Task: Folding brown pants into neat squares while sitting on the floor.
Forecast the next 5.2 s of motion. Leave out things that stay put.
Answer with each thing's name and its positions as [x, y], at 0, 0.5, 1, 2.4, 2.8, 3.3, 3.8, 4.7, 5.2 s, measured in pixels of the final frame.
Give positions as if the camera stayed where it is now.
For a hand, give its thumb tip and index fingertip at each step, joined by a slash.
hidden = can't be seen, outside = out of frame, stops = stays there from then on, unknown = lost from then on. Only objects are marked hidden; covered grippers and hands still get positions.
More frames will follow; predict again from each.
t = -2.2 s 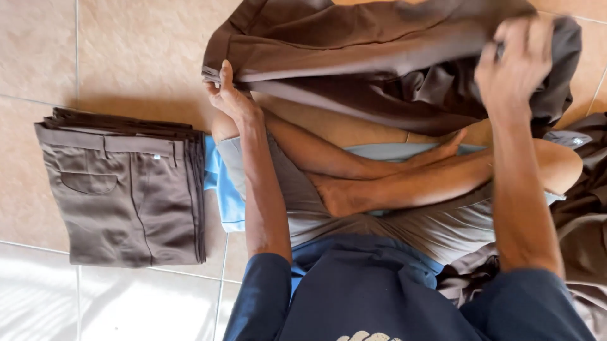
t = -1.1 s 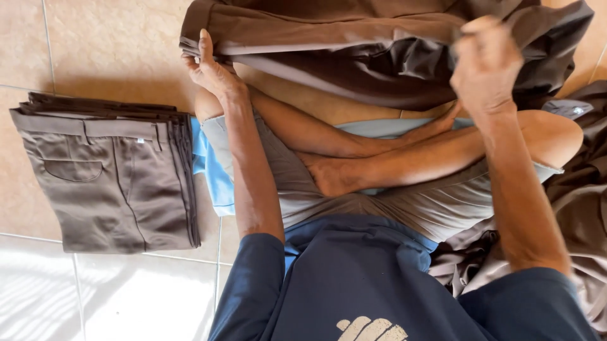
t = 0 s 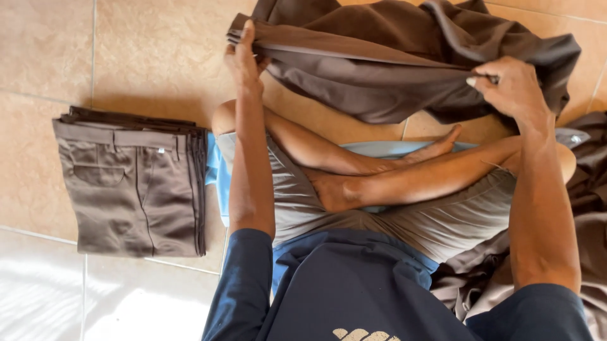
brown pants: [398, 64] [397, 58] [394, 58] [385, 54] [389, 44] [375, 34] [386, 38] [366, 36] [403, 36]
left hand: [246, 25]/[249, 35] [264, 41]/[266, 47] [266, 50]/[267, 51] [269, 58]/[271, 62] [270, 49]/[279, 62] [263, 51]/[270, 54] [261, 53]/[264, 49] [260, 55]/[258, 54] [250, 18]/[245, 28]
right hand: [477, 82]/[477, 69] [458, 107]/[459, 95] [441, 111]/[453, 109] [415, 79]/[437, 61] [302, 56]/[296, 50] [315, 13]/outside [329, 4]/outside [299, 83]/[281, 57] [440, 78]/[444, 60]

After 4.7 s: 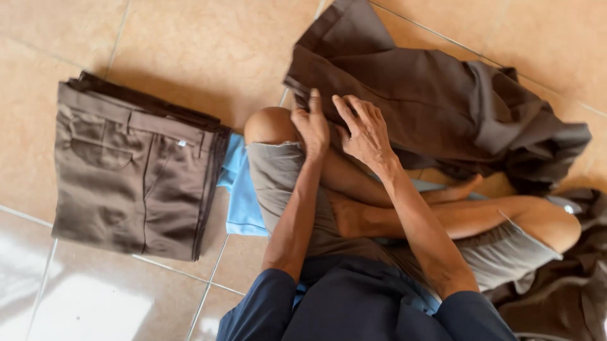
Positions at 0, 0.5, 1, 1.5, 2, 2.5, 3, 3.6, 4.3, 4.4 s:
brown pants: [427, 104] [460, 113] [491, 86] [443, 103] [390, 91] [365, 78] [362, 71] [355, 71] [371, 63] [375, 60]
left hand: [316, 91]/[312, 89] [323, 60]/[308, 62] [303, 33]/[312, 20] [411, 169]/[432, 126] [309, 95]/[318, 84] [364, 110]/[357, 93] [305, 76]/[283, 54] [343, 92]/[349, 64] [326, 87]/[333, 72] [326, 54]/[336, 42]
right hand: [344, 125]/[336, 99] [477, 155]/[485, 141] [588, 174]/outside [442, 179]/[462, 154] [479, 171]/[501, 153] [424, 137]/[437, 114] [547, 152]/[557, 135] [469, 177]/[511, 161] [546, 153]/[568, 138] [544, 148]/[557, 134]

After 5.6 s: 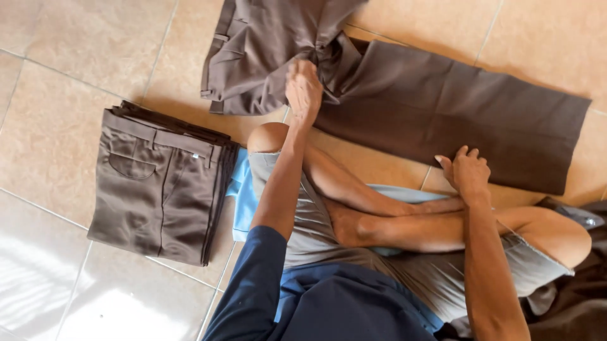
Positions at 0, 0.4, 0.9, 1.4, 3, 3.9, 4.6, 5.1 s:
brown pants: [365, 85] [363, 88] [360, 87] [357, 93] [385, 87] [395, 94] [386, 88] [351, 87]
left hand: [318, 74]/[309, 68] [319, 111]/[312, 106] [313, 95]/[309, 92] [283, 31]/[264, 36] [434, 128]/[441, 125] [357, 112]/[361, 105] [338, 112]/[339, 112] [303, 97]/[303, 91]
right hand: [441, 159]/[467, 149] [423, 154]/[449, 130] [408, 160]/[422, 134] [403, 164]/[418, 136] [451, 145]/[452, 139] [507, 131]/[512, 136] [466, 134]/[498, 120] [475, 122]/[482, 121]

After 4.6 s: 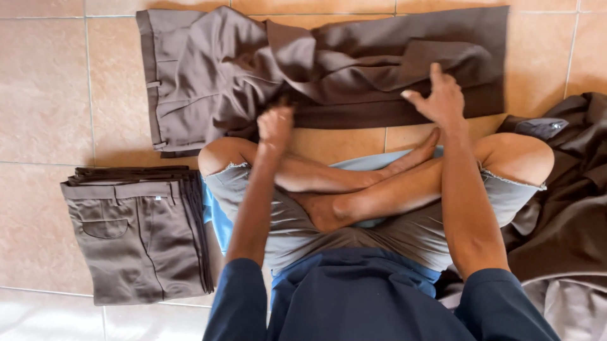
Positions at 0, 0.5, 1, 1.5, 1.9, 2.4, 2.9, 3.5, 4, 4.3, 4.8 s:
brown pants: [318, 76] [283, 88] [294, 90] [286, 89] [289, 89] [294, 88] [301, 88] [286, 80] [291, 89] [294, 86] [303, 78]
left hand: [285, 114]/[286, 114] [245, 114]/[242, 108] [245, 106]/[246, 102] [264, 122]/[260, 110] [276, 71]/[236, 39] [310, 120]/[298, 97] [311, 138]/[313, 134] [261, 103]/[251, 87] [284, 54]/[285, 40] [277, 37]/[275, 26] [348, 111]/[330, 73]
right hand: [409, 92]/[436, 67] [412, 77]/[419, 74] [459, 63]/[471, 66] [441, 87]/[455, 79] [446, 99]/[455, 104] [461, 81]/[473, 91] [487, 79]/[495, 79] [461, 100]/[469, 106] [460, 93]/[467, 100] [462, 94]/[471, 100] [482, 83]/[499, 83]

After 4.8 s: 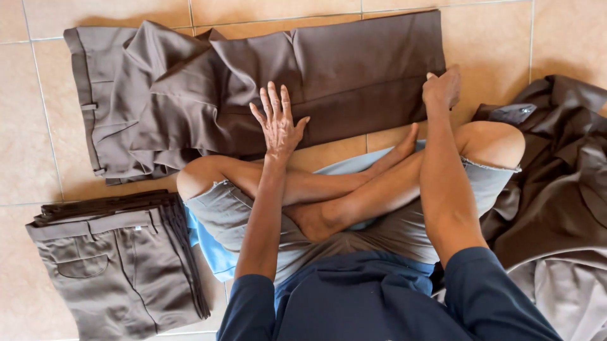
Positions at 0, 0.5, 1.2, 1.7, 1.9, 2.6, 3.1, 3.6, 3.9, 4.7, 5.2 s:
brown pants: [261, 93] [258, 96] [236, 99] [244, 109] [243, 100] [245, 94] [237, 99] [243, 102] [240, 101] [200, 109] [241, 104]
left hand: [310, 119]/[285, 86] [317, 133]/[288, 96] [292, 139]/[274, 118] [288, 141]/[272, 119] [285, 145]/[268, 121] [291, 142]/[279, 122] [287, 128]/[258, 110] [325, 114]/[323, 108] [370, 103]/[354, 100] [235, 124]/[224, 122] [286, 121]/[277, 121]
right hand: [434, 72]/[448, 69] [417, 61]/[423, 53] [366, 77]/[368, 70] [377, 80]/[377, 73] [378, 85]/[382, 81] [400, 72]/[408, 67] [360, 102]/[372, 81] [362, 86]/[366, 75] [381, 84]/[384, 74] [323, 89]/[327, 95] [387, 72]/[403, 76]

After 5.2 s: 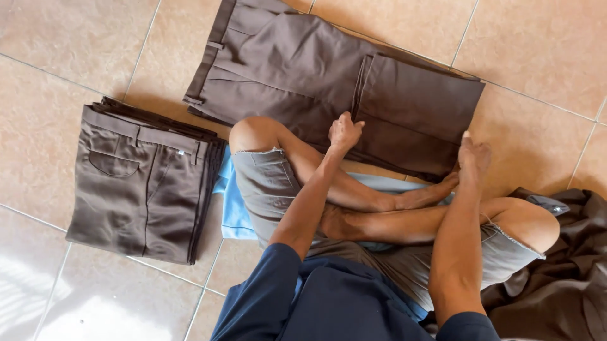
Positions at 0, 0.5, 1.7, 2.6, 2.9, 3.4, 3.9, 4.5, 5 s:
brown pants: [332, 90] [335, 85] [354, 106] [318, 85] [359, 85] [365, 89] [378, 103] [377, 100] [419, 51]
left hand: [362, 125]/[352, 121] [340, 118]/[329, 110] [359, 130]/[350, 115] [346, 126]/[358, 131] [378, 157]/[382, 160] [362, 164]/[355, 134] [329, 129]/[328, 124] [332, 93]/[322, 77] [423, 91]/[431, 93]
right hand: [465, 133]/[475, 143] [445, 129]/[460, 133] [508, 118]/[512, 112] [381, 98]/[395, 104] [406, 113]/[440, 100] [416, 135]/[427, 130] [406, 155]/[434, 133] [401, 149]/[431, 132] [517, 130]/[476, 109]

